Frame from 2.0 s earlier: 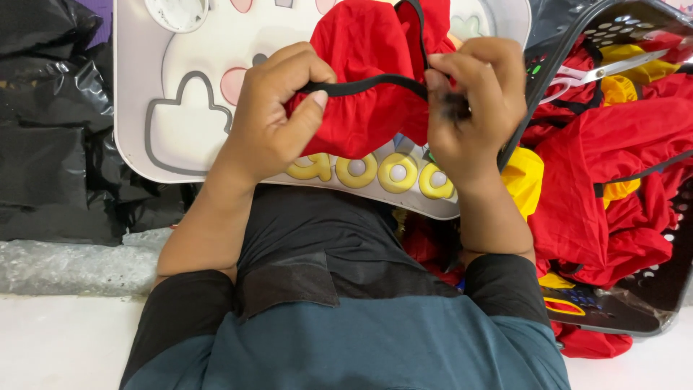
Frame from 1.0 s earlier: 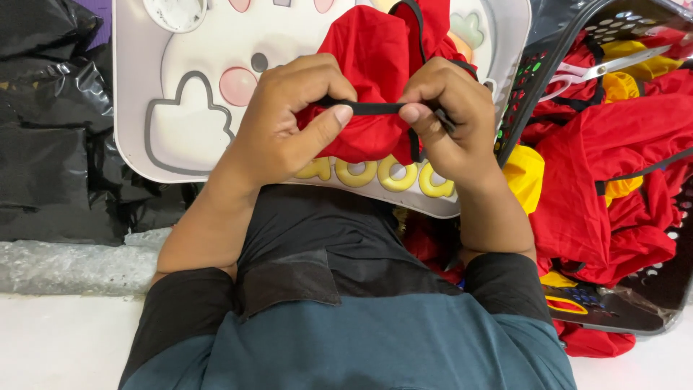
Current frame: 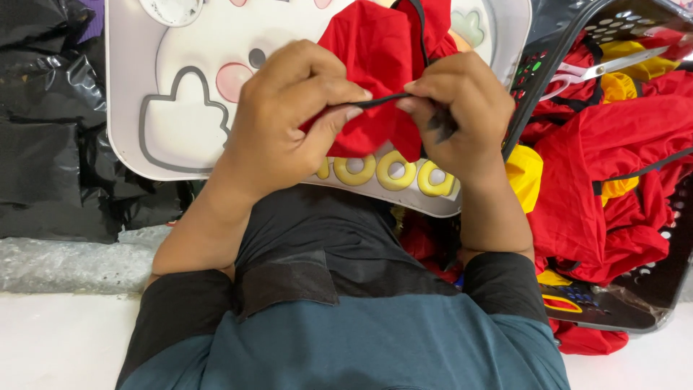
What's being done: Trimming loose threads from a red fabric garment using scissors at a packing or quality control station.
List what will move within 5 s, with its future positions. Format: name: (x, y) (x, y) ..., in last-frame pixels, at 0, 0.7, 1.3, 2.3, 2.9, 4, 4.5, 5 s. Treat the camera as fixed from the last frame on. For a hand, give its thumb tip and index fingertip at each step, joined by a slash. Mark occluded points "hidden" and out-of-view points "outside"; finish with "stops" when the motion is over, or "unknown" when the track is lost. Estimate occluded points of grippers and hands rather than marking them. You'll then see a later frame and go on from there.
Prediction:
red garment with black trim: (377, 74) (378, 73) (376, 76) (375, 75) (379, 75) (370, 94) stops
black thread snips: (442, 121) (435, 144) (424, 93) (394, 110) (427, 111) (452, 87) (406, 92) (399, 96)
left hand: (351, 108)/(361, 102) (340, 85)/(345, 79) (336, 116)/(350, 112) (344, 130)/(358, 110) (350, 124)/(365, 108) (338, 98)/(336, 77) (369, 123)/(350, 84) (362, 110)/(343, 88)
right hand: (393, 95)/(412, 87) (425, 89)/(434, 88) (402, 108)/(411, 72) (384, 117)/(397, 95) (415, 124)/(437, 82) (428, 87)/(457, 61) (399, 100)/(415, 69) (392, 103)/(408, 74)

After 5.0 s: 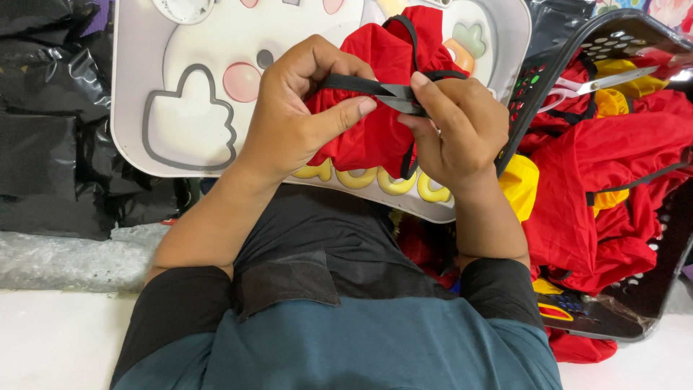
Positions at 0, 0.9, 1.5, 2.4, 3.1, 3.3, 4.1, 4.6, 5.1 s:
red garment with black trim: (379, 97) (382, 96) (390, 89) (380, 95) (383, 91) (383, 94) (390, 81) (382, 93) (374, 98)
black thread snips: (405, 99) (478, 102) (433, 127) (449, 91) (400, 104) (397, 104) (434, 142) (439, 168) (459, 117)
left hand: (369, 112)/(352, 89) (369, 108)/(351, 89) (368, 132)/(362, 115) (343, 116)/(339, 108) (354, 122)/(358, 109) (356, 126)/(361, 110) (380, 131)/(393, 106) (369, 93)/(362, 122) (368, 120)/(373, 112)
right hand: (398, 105)/(416, 78) (460, 111)/(490, 81) (403, 115)/(408, 101) (418, 92)/(423, 80) (395, 109)/(410, 87) (394, 107)/(404, 91) (410, 101)/(430, 99) (445, 116)/(462, 134) (417, 107)/(416, 102)

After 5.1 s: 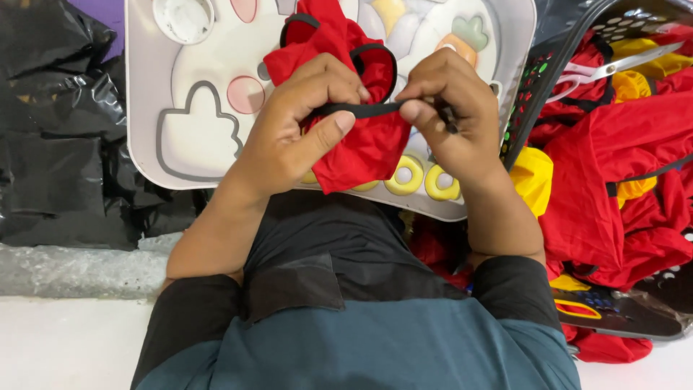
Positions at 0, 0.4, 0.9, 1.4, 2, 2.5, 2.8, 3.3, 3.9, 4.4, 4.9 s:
black thread snips: (446, 116) (416, 106) (392, 111) (406, 108) (450, 121) (502, 84) (514, 72) (445, 85) (391, 101) (388, 100) (404, 98)
left hand: (349, 125)/(354, 117) (358, 148)/(337, 129) (356, 134)/(341, 114) (355, 131)/(348, 113) (366, 131)/(361, 109) (314, 101)/(319, 112) (305, 103)/(322, 109) (334, 127)/(328, 115) (332, 129)/(354, 105) stops
right hand: (404, 109)/(403, 104) (401, 124)/(406, 86) (393, 118)/(401, 93) (403, 112)/(415, 92) (403, 102)/(415, 89) (449, 82)/(462, 70) (452, 77)/(463, 68) (416, 100)/(427, 55) (384, 114)/(396, 83) (383, 112)/(393, 85) (396, 110)/(405, 81)

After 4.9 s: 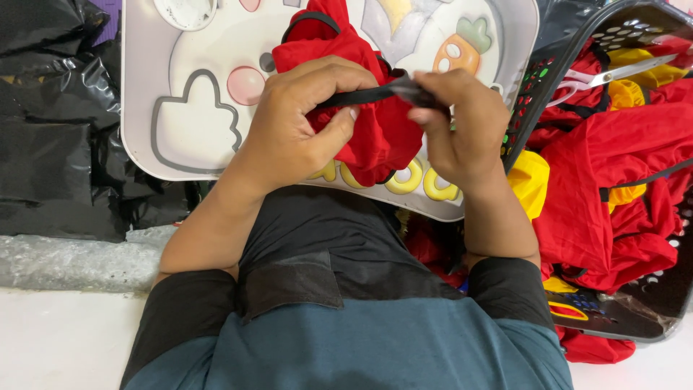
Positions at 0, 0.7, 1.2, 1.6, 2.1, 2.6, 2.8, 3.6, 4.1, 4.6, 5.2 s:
red garment with black trim: (362, 100) (365, 98) (363, 95) (358, 93) (354, 103) (352, 101) (354, 103) (361, 94) (353, 94) (354, 112) (355, 115)
black thread snips: (417, 93) (458, 101) (478, 86) (460, 86) (421, 92) (396, 96) (395, 94) (461, 109) (483, 94) (426, 89) (398, 91)
left hand: (346, 118)/(369, 95) (354, 110)/(352, 101) (339, 104)/(339, 97) (369, 122)/(362, 100) (349, 109)/(341, 96) (357, 121)/(350, 104) (358, 118)/(355, 101) (371, 112)/(364, 107) (340, 113)/(325, 104) (352, 102)/(324, 97) (355, 107)/(330, 85)
right hand: (408, 106)/(420, 76) (423, 89)/(428, 85) (434, 89)/(441, 82) (423, 90)/(434, 84) (410, 103)/(425, 72) (399, 107)/(408, 79) (402, 103)/(407, 81) (425, 94)/(431, 94) (440, 90)/(443, 85) (409, 109)/(422, 67) (399, 101)/(413, 78)

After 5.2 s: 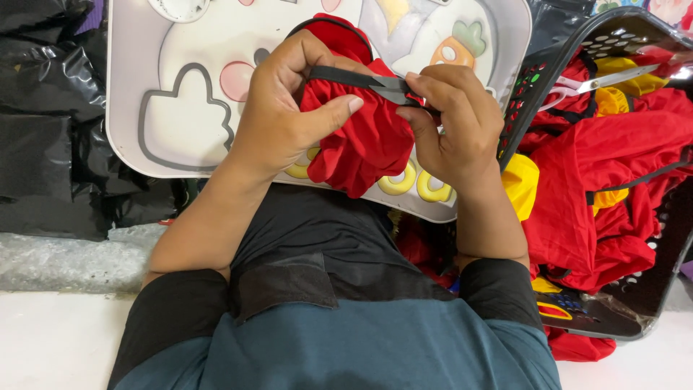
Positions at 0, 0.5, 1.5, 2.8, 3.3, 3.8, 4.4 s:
red garment with black trim: (355, 114) (352, 113) (353, 103) (349, 92) stops
black thread snips: (397, 91) (396, 95) (496, 76) (472, 86) (452, 98) (432, 95) (404, 94)
left hand: (355, 106)/(330, 82) (359, 107)/(354, 85) (329, 111)/(316, 104) (346, 79)/(332, 77) (351, 98)/(324, 88) (356, 106)/(321, 83) (364, 113)/(332, 93)
right hand: (397, 100)/(413, 78) (399, 107)/(409, 87) (453, 90)/(455, 81) (436, 94)/(441, 83) (420, 103)/(433, 79) (414, 110)/(429, 72) (401, 106)/(410, 79)

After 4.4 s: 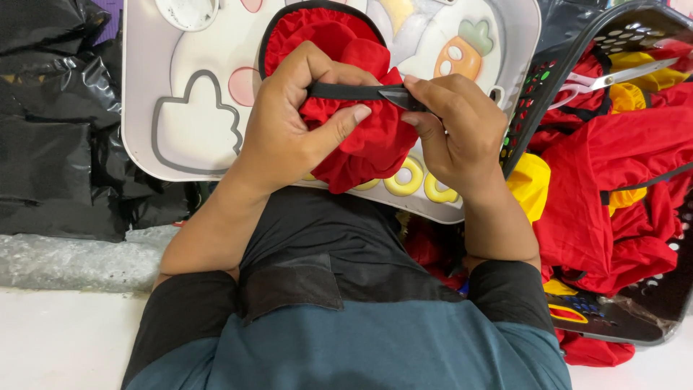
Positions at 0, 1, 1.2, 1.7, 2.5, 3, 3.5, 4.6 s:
red garment with black trim: (346, 100) (358, 97) (357, 106) (359, 122) (356, 123) (358, 105) (365, 108) (361, 123)
black thread snips: (405, 97) (485, 107) (487, 102) (456, 85) (408, 104) (438, 137) (465, 104) (399, 104)
left hand: (364, 117)/(331, 98) (363, 124)/(344, 113) (364, 127)/(351, 115) (352, 120)/(336, 113) (356, 124)/(338, 114) (373, 141)/(372, 125) (366, 120)/(365, 111) (351, 120)/(362, 105)
right hand: (402, 109)/(411, 82) (439, 100)/(436, 95) (439, 102)/(438, 93) (455, 107)/(458, 62) (408, 113)/(419, 89) (394, 130)/(414, 97) (416, 104)/(428, 100) (397, 111)/(412, 88)

